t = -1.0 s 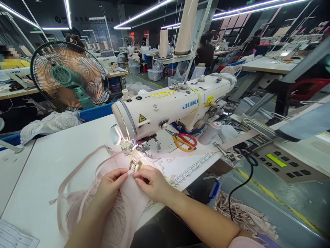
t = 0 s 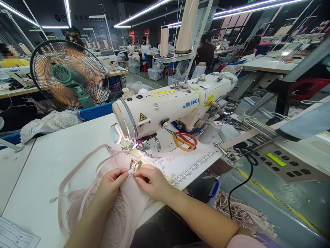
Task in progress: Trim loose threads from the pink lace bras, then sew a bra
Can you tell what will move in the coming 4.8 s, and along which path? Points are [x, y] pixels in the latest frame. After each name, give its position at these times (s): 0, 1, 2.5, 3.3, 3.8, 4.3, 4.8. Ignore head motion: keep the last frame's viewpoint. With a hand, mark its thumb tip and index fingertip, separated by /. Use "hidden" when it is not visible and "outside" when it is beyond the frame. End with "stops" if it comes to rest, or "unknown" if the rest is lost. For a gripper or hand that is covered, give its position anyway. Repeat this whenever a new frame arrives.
left hand: [132, 172]/[131, 174] [131, 173]/[131, 175] [129, 172]/[128, 177] [132, 174]/[131, 180] stops
right hand: [138, 178]/[133, 179] [137, 178]/[132, 179] [137, 178]/[133, 179] [136, 179]/[135, 175] [142, 174]/[139, 175] [192, 157]/[189, 160] [276, 148]/[281, 152]

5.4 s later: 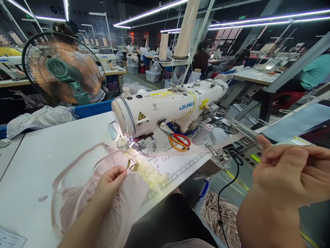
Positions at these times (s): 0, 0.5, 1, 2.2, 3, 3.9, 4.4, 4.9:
right hand: [288, 148]/[282, 159] [279, 143]/[279, 148] unknown

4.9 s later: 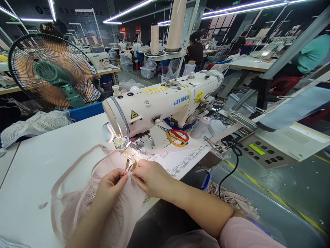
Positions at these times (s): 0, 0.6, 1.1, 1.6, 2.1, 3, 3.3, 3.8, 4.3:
pink lace bra: [115, 203] [112, 199] [111, 195] stops
left hand: [128, 174]/[129, 177] [120, 175]/[124, 171] [118, 180]/[124, 170] [120, 178]/[125, 172] [117, 181]/[126, 171] [119, 181]/[126, 176] [118, 178]/[124, 175] [120, 178]/[123, 174] [119, 175]/[120, 173]
right hand: [135, 177]/[139, 181] [129, 175]/[130, 178] [126, 171]/[122, 173] [127, 174]/[121, 166] [128, 170]/[126, 171] [128, 173]/[127, 178] [129, 174]/[125, 177] [129, 173]/[125, 176] [128, 175]/[122, 176]

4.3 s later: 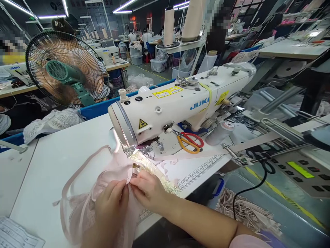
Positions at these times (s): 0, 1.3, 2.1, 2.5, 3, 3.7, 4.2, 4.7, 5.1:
pink lace bra: [116, 207] [114, 209] [110, 212] [110, 212] [108, 212] [108, 212] [109, 212] [113, 208] [112, 208]
right hand: [134, 186]/[128, 185] [135, 185]/[126, 182] [132, 184]/[128, 185] [132, 186]/[126, 186] [132, 186]/[125, 185] [132, 185]/[127, 185] [132, 185]/[127, 187] [133, 181]/[130, 184] [133, 187]/[136, 192]

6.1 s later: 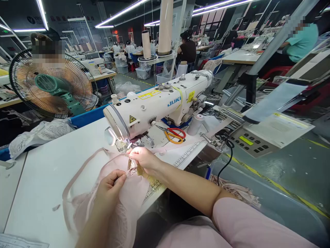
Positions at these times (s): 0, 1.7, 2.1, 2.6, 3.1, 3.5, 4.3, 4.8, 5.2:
pink lace bra: [115, 200] [116, 199] [115, 198] [117, 184] [116, 196] [117, 190] [114, 188] [114, 190] [114, 192]
left hand: [126, 174]/[126, 179] [125, 174]/[125, 181] [125, 173]/[125, 180] [127, 174]/[125, 176] [129, 178]/[130, 184] [120, 174]/[122, 173] [119, 165]/[117, 167] [121, 167]/[122, 170] [120, 167]/[121, 171]
right hand: [129, 158]/[132, 161] [231, 120]/[226, 123] [245, 118]/[240, 122] [173, 136]/[173, 138] [128, 166]/[127, 167] [130, 162]/[128, 164] [131, 165]/[126, 168] [131, 160]/[127, 162] [128, 163]/[127, 167]

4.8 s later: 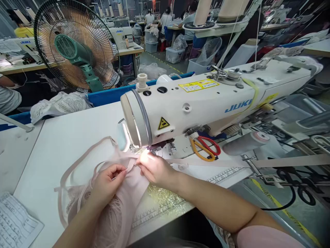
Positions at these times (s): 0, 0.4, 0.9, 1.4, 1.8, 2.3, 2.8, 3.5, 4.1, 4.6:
pink lace bra: [114, 198] [114, 199] [114, 199] [114, 198] [114, 198] [114, 200] [114, 203] [114, 208] [114, 212] [114, 214]
left hand: [128, 170]/[127, 173] [126, 169]/[127, 173] [126, 169]/[127, 173] [126, 169]/[127, 173] [127, 169]/[127, 173] [129, 175]/[130, 173] [132, 178]/[135, 179] [129, 180]/[130, 185] [132, 183]/[133, 188] [134, 187]/[135, 193]
right hand: [141, 166]/[135, 165] [137, 167]/[135, 171] [136, 167]/[135, 170] [137, 167]/[138, 171] [137, 168]/[138, 171] [138, 170]/[139, 171] [139, 172]/[134, 176] [133, 178]/[133, 179] [136, 180]/[134, 182] [138, 184]/[135, 187]

